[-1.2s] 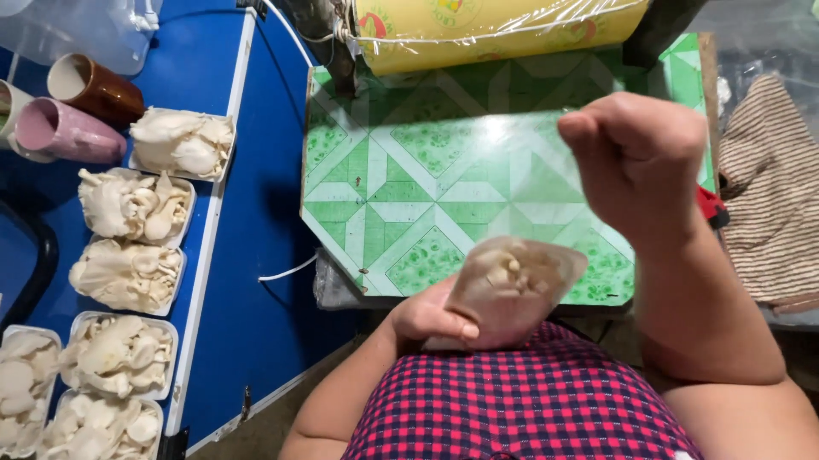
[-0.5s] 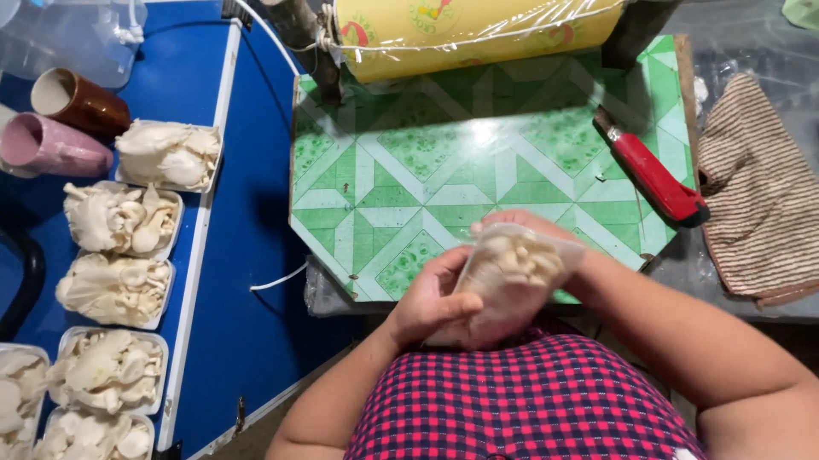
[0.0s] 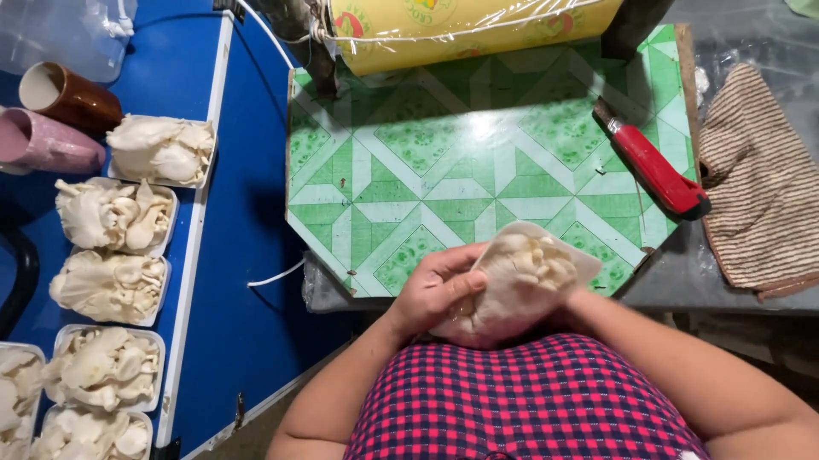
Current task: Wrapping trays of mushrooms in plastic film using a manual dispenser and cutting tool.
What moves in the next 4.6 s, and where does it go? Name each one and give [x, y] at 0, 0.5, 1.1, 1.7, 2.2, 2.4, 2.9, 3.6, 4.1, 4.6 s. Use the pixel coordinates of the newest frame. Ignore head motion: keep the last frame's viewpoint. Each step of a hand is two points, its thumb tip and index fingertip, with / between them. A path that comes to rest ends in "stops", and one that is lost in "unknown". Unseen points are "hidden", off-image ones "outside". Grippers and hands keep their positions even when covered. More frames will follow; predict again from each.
film-wrapped white tray of mushrooms: [514, 286] [509, 247] [486, 310] [497, 328] [495, 318] [497, 300] [486, 304] [522, 284] [582, 281] [582, 272]
left hand: [486, 273]/[503, 248] [409, 237]/[463, 232] [387, 340]/[426, 284] [412, 330]/[442, 318] [421, 304]/[446, 293] [423, 303]/[458, 294] [416, 339]/[410, 359] [432, 293]/[449, 287] [516, 229]/[525, 254] [516, 220]/[531, 230]
right hand: [512, 215]/[489, 219] [569, 207]/[541, 190] [567, 333]/[492, 281] [563, 312]/[514, 293] [553, 269]/[530, 279] [553, 268]/[526, 253] [544, 251]/[512, 266] [565, 275]/[556, 233] [623, 293]/[615, 258] [769, 122]/[798, 82]

